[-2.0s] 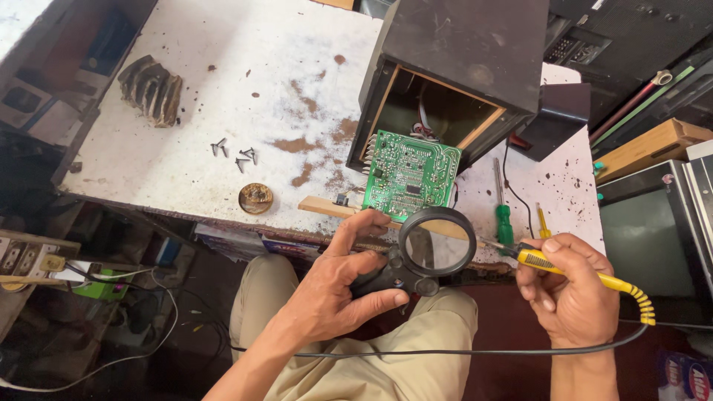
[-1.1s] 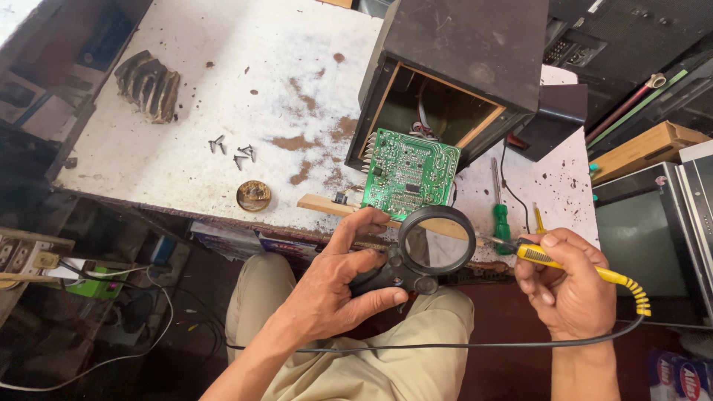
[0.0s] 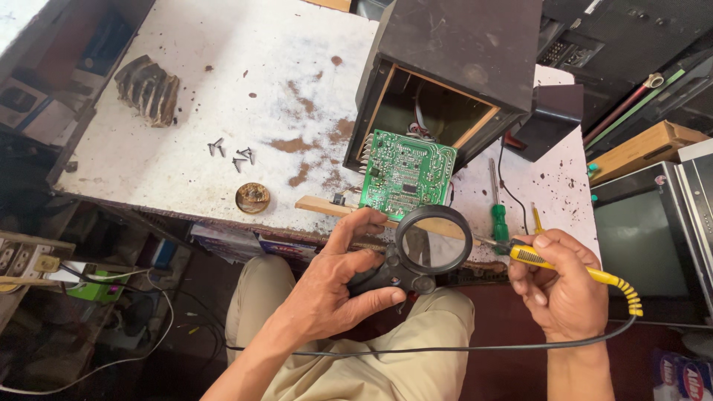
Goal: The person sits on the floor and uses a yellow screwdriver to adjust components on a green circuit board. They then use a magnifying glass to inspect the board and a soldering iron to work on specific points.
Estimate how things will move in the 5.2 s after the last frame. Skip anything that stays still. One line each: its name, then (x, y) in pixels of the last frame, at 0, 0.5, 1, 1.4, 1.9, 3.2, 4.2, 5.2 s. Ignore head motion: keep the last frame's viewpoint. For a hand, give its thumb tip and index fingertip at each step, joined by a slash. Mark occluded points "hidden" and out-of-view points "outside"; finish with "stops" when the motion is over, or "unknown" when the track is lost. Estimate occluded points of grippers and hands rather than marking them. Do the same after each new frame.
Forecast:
yellow soldering iron: (537, 257) (543, 277) (528, 278) (522, 284) (517, 286) (531, 275) stops
right hand: (545, 243)/(524, 244) (559, 265)/(536, 260) (540, 267)/(523, 261) (524, 276)/(517, 263) (518, 280)/(514, 265) (541, 261)/(521, 257) stops

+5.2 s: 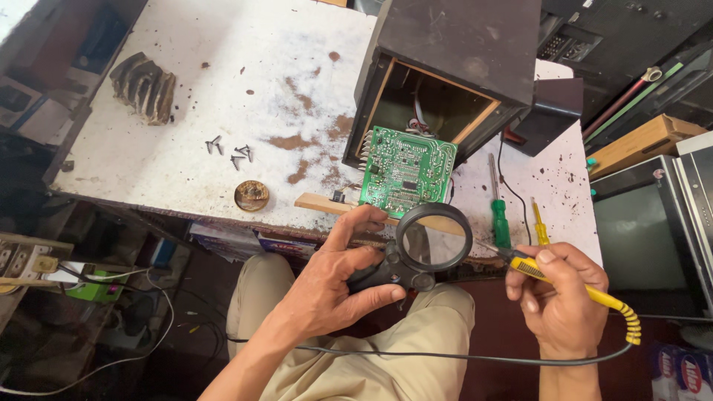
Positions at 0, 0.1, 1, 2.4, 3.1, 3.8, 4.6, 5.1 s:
yellow soldering iron: (535, 270) (532, 266) (540, 239) (547, 254) (544, 246) stops
right hand: (547, 255)/(524, 253) (543, 252)/(521, 250) (547, 224)/(529, 228) (555, 241)/(534, 241) (551, 233)/(538, 236) (554, 231)/(538, 236) (549, 231)/(535, 235) (552, 231)/(541, 235)

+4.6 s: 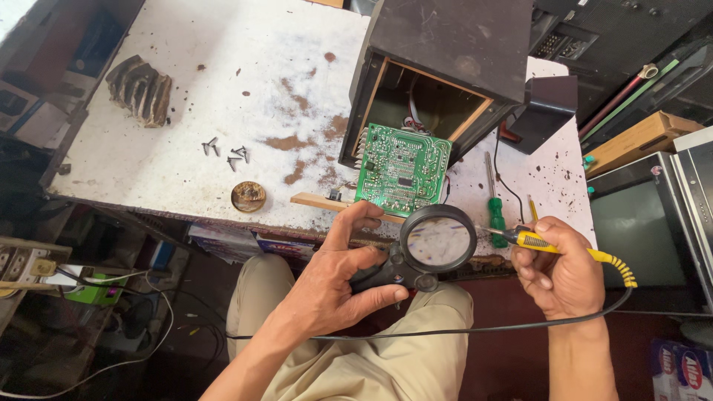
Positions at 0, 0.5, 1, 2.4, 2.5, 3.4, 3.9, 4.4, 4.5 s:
yellow soldering iron: (543, 243) (542, 243) (543, 242) (528, 260) (529, 256) (543, 254) (537, 251) stops
right hand: (546, 228)/(532, 232) (548, 229)/(538, 232) (552, 227)/(537, 231) (537, 246)/(517, 243) (539, 242)/(518, 243) (549, 239)/(543, 246) (544, 237)/(533, 243) stops

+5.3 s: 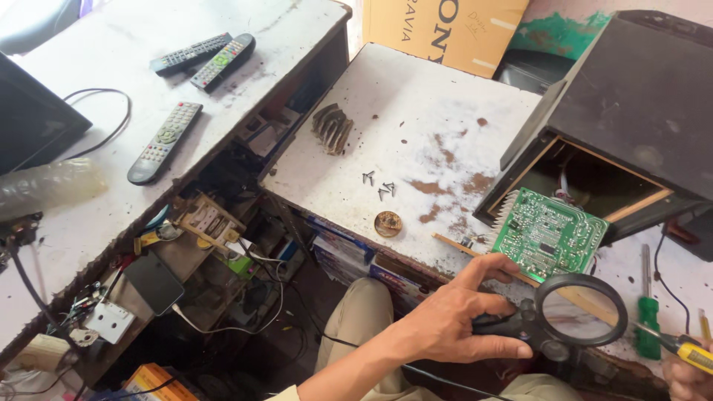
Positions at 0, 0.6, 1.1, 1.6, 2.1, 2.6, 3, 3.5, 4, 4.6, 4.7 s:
black magnifying glass: (554, 324) (531, 327) (533, 327) (547, 308) (551, 309) (549, 310) (548, 308) (522, 305) (553, 313) stops
yellow soldering iron: (697, 356) (700, 379) (712, 388) outside outside outside outside outside outside (685, 349) (684, 348)
small yellow screwdriver: (705, 326) (705, 326) (705, 326) (705, 326) (705, 326) (705, 326) (705, 326) (705, 326) outside (662, 317) (660, 314)
left hand: (523, 361)/(507, 329) (508, 367)/(491, 330) (512, 367)/(496, 328) (529, 355)/(505, 317) (534, 356)/(516, 321) (531, 357)/(514, 320) (530, 354)/(516, 319) (508, 350)/(495, 317) (534, 358)/(518, 320) (537, 359)/(524, 324) (537, 359)/(525, 324)
right hand: (689, 323)/(669, 327) outside/(694, 367) outside outside outside outside outside (711, 389)/outside outside (621, 325)/(676, 334) (618, 323)/(674, 332)

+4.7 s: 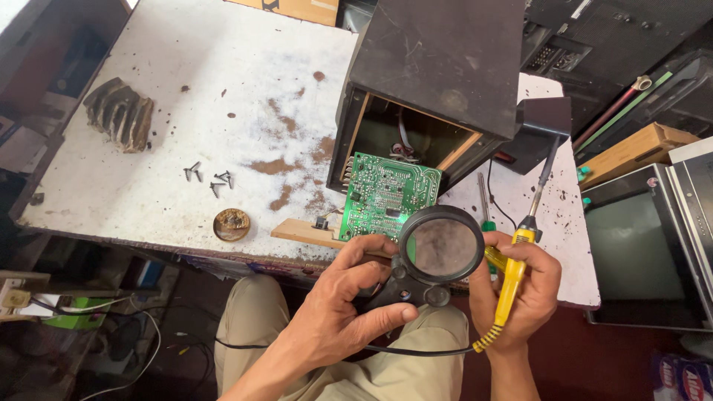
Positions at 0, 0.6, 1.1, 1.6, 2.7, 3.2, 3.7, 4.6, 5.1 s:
yellow soldering iron: (518, 258) (521, 262) (504, 258) (547, 275) (547, 276) (520, 264) (512, 255) (525, 247) (566, 297)
small yellow screwdriver: (494, 256) (493, 255) (490, 267) (501, 248) (493, 260) (495, 263) (491, 257) (500, 245) (544, 263)
right hand: (472, 252)/(510, 247) (474, 255)/(514, 253) (469, 251)/(498, 248) (500, 258)/(540, 269) (508, 270)/(542, 273) (476, 259)/(517, 259) (472, 254)/(508, 251) (484, 243)/(520, 240) (553, 271)/(573, 284)

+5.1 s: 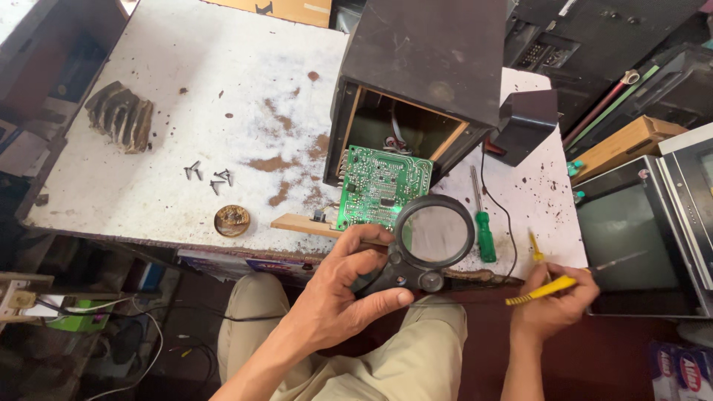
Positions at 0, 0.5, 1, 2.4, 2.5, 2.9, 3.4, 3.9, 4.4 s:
yellow soldering iron: (559, 284) (587, 306) (492, 292) (483, 289) (481, 290) (482, 289) stops
right hand: (546, 260)/(566, 271) (591, 326)/(587, 293) (497, 292)/(493, 274) (491, 287)/(484, 274) stops

